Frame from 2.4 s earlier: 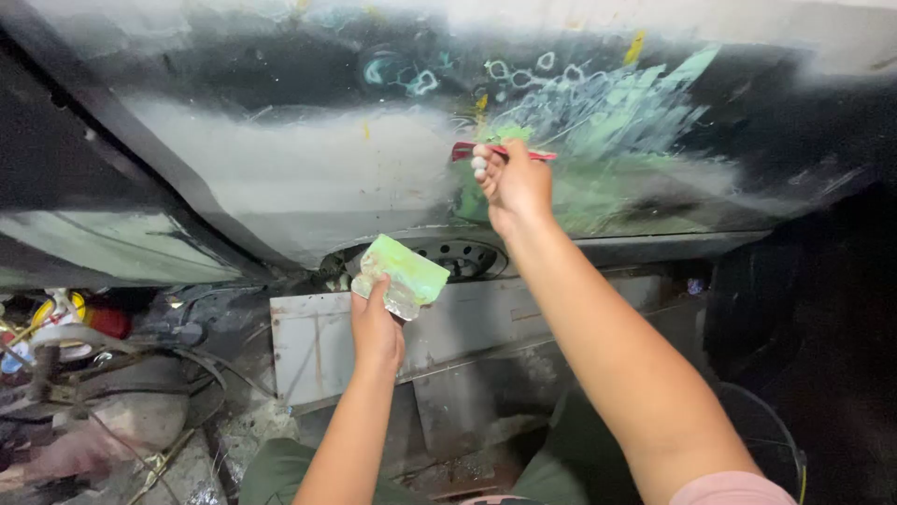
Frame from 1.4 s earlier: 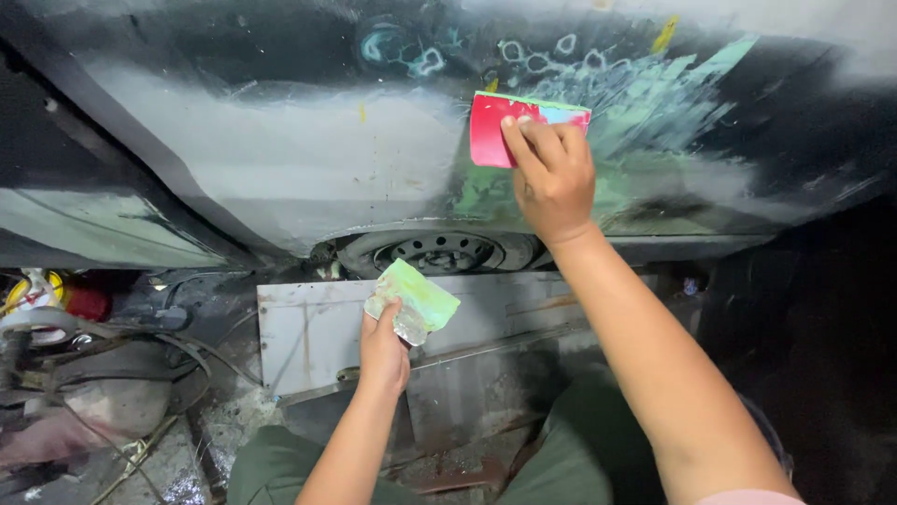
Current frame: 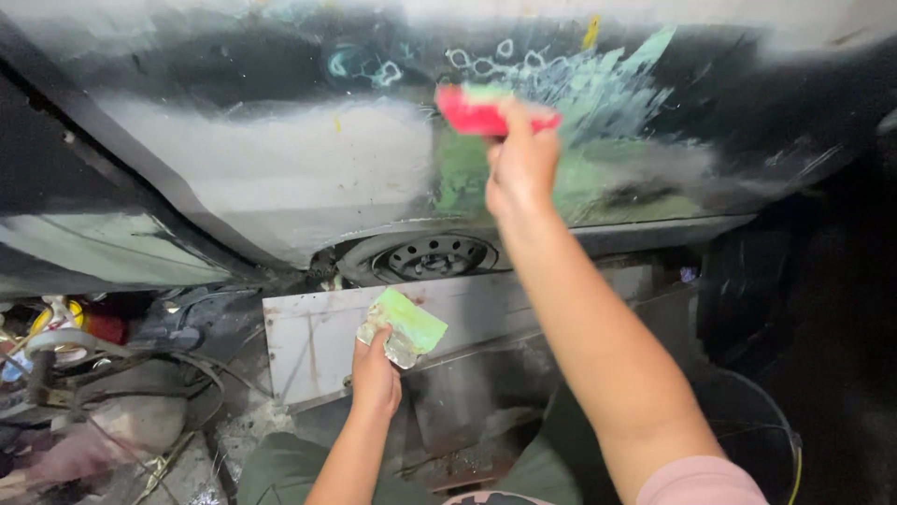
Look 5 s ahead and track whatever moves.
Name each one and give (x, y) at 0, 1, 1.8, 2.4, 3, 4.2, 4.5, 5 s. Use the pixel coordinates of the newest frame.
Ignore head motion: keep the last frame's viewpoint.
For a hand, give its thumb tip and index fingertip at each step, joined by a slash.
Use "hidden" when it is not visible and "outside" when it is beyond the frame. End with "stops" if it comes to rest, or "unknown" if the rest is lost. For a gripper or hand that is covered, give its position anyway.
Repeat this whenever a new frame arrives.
red plastic spreader: (493, 115) (484, 184) (471, 198) outside (478, 157) (476, 186) (506, 112) (484, 96)
metal scraper with green putty: (402, 327) (393, 304) (400, 327) (403, 325) (402, 294) (394, 293) (399, 286) (406, 281)
left hand: (385, 326)/(381, 311) (378, 303)/(368, 291) (384, 327)/(377, 311) (385, 325)/(378, 310) (387, 292)/(377, 283) (379, 292)/(371, 280) (384, 285)/(377, 273) (390, 280)/(385, 270)
right hand: (499, 104)/(503, 97) (487, 192)/(474, 175) (483, 196)/(474, 194) (586, 12)/outside (483, 169)/(475, 150) (482, 178)/(476, 181) (522, 102)/(510, 107) (504, 103)/(479, 72)

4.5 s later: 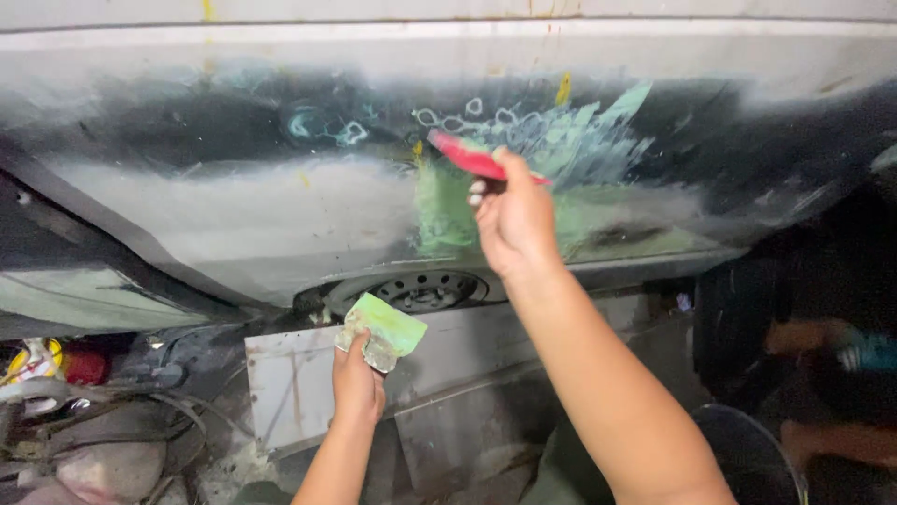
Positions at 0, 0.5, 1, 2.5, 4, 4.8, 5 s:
red plastic spreader: (484, 161) (454, 154) (447, 248) (504, 410) (501, 376) (505, 356) (521, 346)
metal scraper with green putty: (381, 331) (389, 325) (372, 331) (443, 405) (470, 377) (478, 367) (443, 376)
left hand: (365, 331)/(358, 317) (371, 326)/(367, 314) (354, 331)/(345, 322) (421, 399)/(418, 368) (462, 399)/(472, 364) (434, 416)/(487, 368) (433, 397)/(457, 355)
right hand: (499, 151)/(487, 156) (477, 159)/(446, 132) (450, 261)/(432, 238) (526, 415)/(495, 400) (510, 371)/(518, 355) (517, 347)/(514, 335) (537, 341)/(531, 319)

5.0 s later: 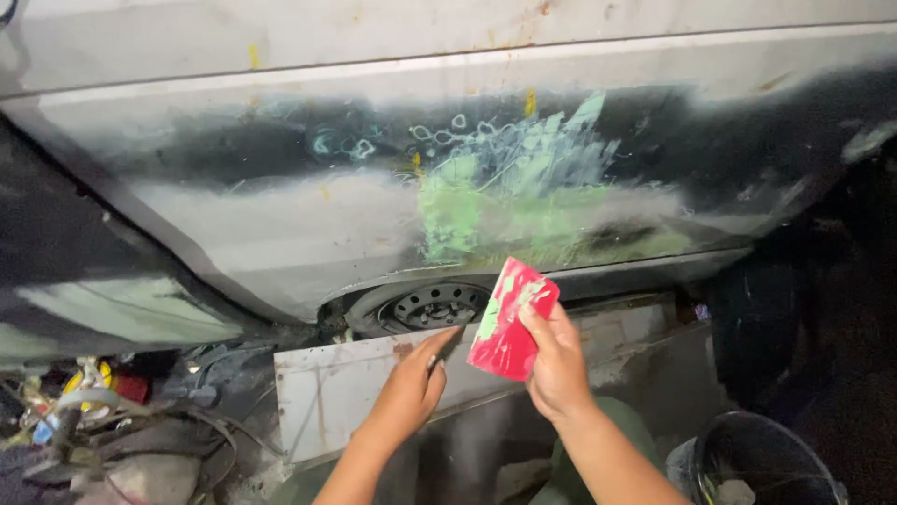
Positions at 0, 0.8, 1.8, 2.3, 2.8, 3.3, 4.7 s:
red plastic spreader: (513, 318) (484, 345) (506, 335) (514, 309) (498, 338) (504, 354) (514, 318)
metal scraper with green putty: (446, 349) (449, 366) (470, 325) (471, 339) (448, 361) (452, 368) (460, 388)
left hand: (438, 367)/(458, 330) (433, 355)/(435, 336) (461, 353)/(471, 315) (458, 372)/(475, 322) (438, 350)/(435, 331) (430, 358)/(430, 339) (458, 395)/(469, 374)
right hand: (526, 312)/(521, 295) (496, 352)/(476, 345) (505, 326)/(514, 306) (516, 301)/(524, 278) (512, 340)/(491, 334) (534, 347)/(506, 346) (523, 321)/(524, 310)

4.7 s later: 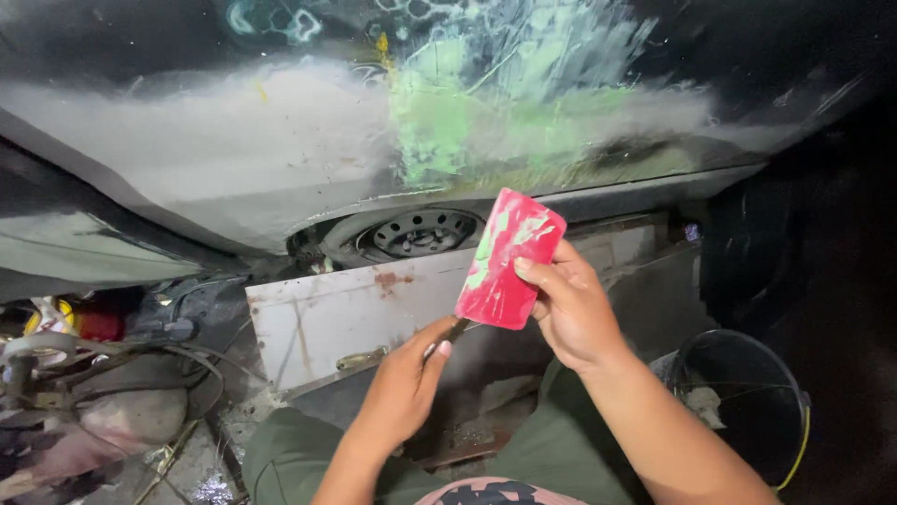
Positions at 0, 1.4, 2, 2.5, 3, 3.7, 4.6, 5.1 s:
red plastic spreader: (510, 260) (493, 278) (483, 256) (540, 207) (491, 313) (500, 308) (502, 274) (502, 320)
metal scraper with green putty: (447, 338) (403, 225) (450, 272) (436, 314) (435, 324) (428, 288) (425, 339) (434, 335)
left hand: (445, 347)/(457, 321) (390, 241)/(395, 208) (441, 289)/(455, 264) (417, 307)/(418, 291) (422, 307)/(423, 291) (419, 305)/(433, 278) (421, 351)/(440, 322) (415, 328)/(420, 308)
right hand: (521, 264)/(522, 250) (496, 283)/(501, 268) (479, 246)/(480, 250) (536, 224)/(537, 217) (490, 330)/(467, 314) (508, 309)/(504, 302) (506, 275)/(505, 264) (518, 314)/(480, 304)

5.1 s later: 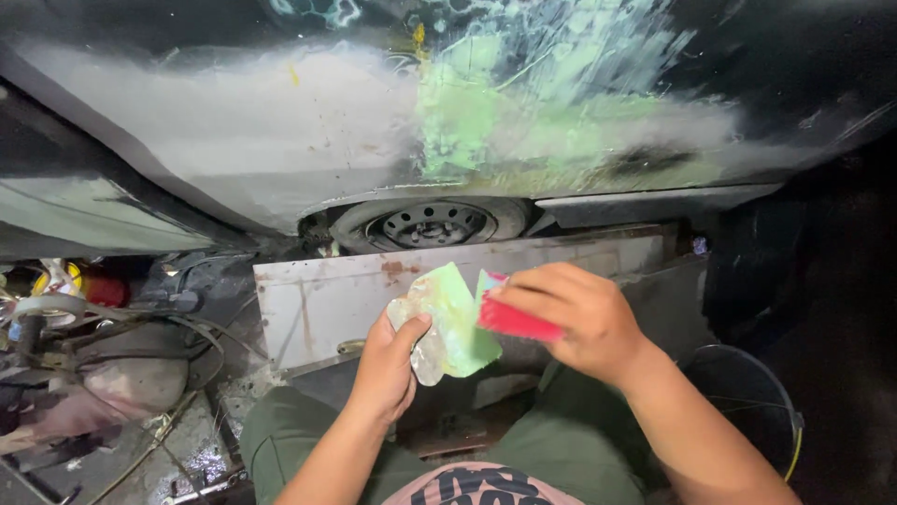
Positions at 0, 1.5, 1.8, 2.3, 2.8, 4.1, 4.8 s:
red plastic spreader: (516, 311) (512, 326) (509, 324) (502, 322) (544, 286) (499, 321) (528, 292)
metal scraper with green putty: (443, 323) (477, 328) (467, 339) (455, 368) (442, 334) (455, 321) (454, 360)
left hand: (425, 314)/(430, 295) (471, 350)/(484, 321) (465, 364)/(474, 323) (447, 387)/(467, 339) (425, 325)/(421, 302) (445, 350)/(455, 314) (440, 363)/(450, 340)
right hand: (531, 306)/(495, 294) (517, 320)/(512, 315) (512, 316)/(507, 316) (506, 316)/(500, 310) (535, 307)/(525, 292) (506, 325)/(498, 319) (534, 308)/(529, 300)

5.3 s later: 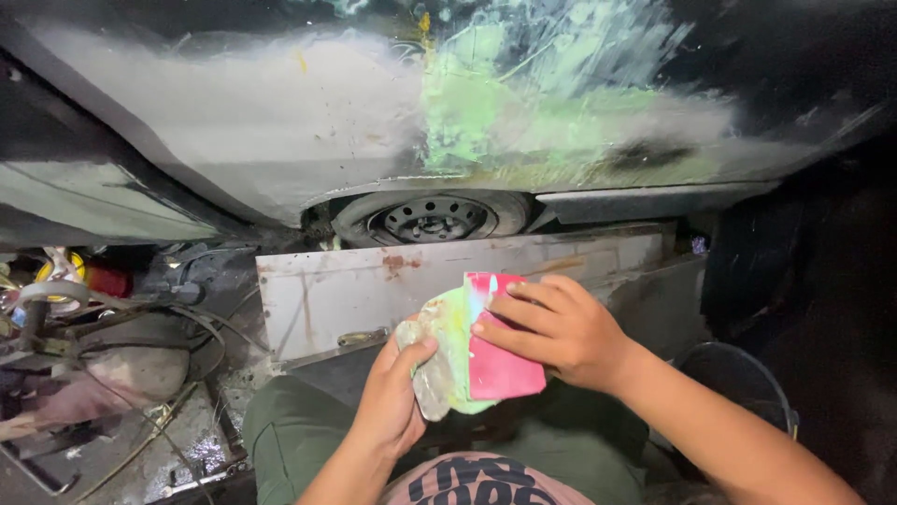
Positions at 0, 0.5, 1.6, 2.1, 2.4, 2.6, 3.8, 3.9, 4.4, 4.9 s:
red plastic spreader: (502, 338) (521, 325) (511, 280) (554, 255) (556, 302) (564, 319) (472, 188) (471, 180) (491, 116) (476, 194)
metal scraper with green putty: (442, 353) (412, 317) (457, 321) (423, 289) (413, 211) (415, 177) (399, 182) (399, 178) (394, 139) (398, 185)
left hand: (434, 340)/(438, 317) (390, 323)/(384, 300) (449, 350)/(467, 301) (406, 292)/(399, 274) (400, 219)/(396, 212) (399, 180)/(396, 171) (394, 175)/(387, 178) (393, 169)/(388, 173) (380, 135)/(379, 141) (398, 179)/(387, 180)
right hand: (517, 341)/(482, 329) (520, 328)/(508, 310) (511, 276)/(506, 277) (563, 259)/(555, 252) (563, 307)/(562, 292) (572, 324)/(570, 310) (465, 181)/(471, 188) (464, 166)/(472, 173) (491, 100)/(500, 111) (471, 181)/(481, 184)

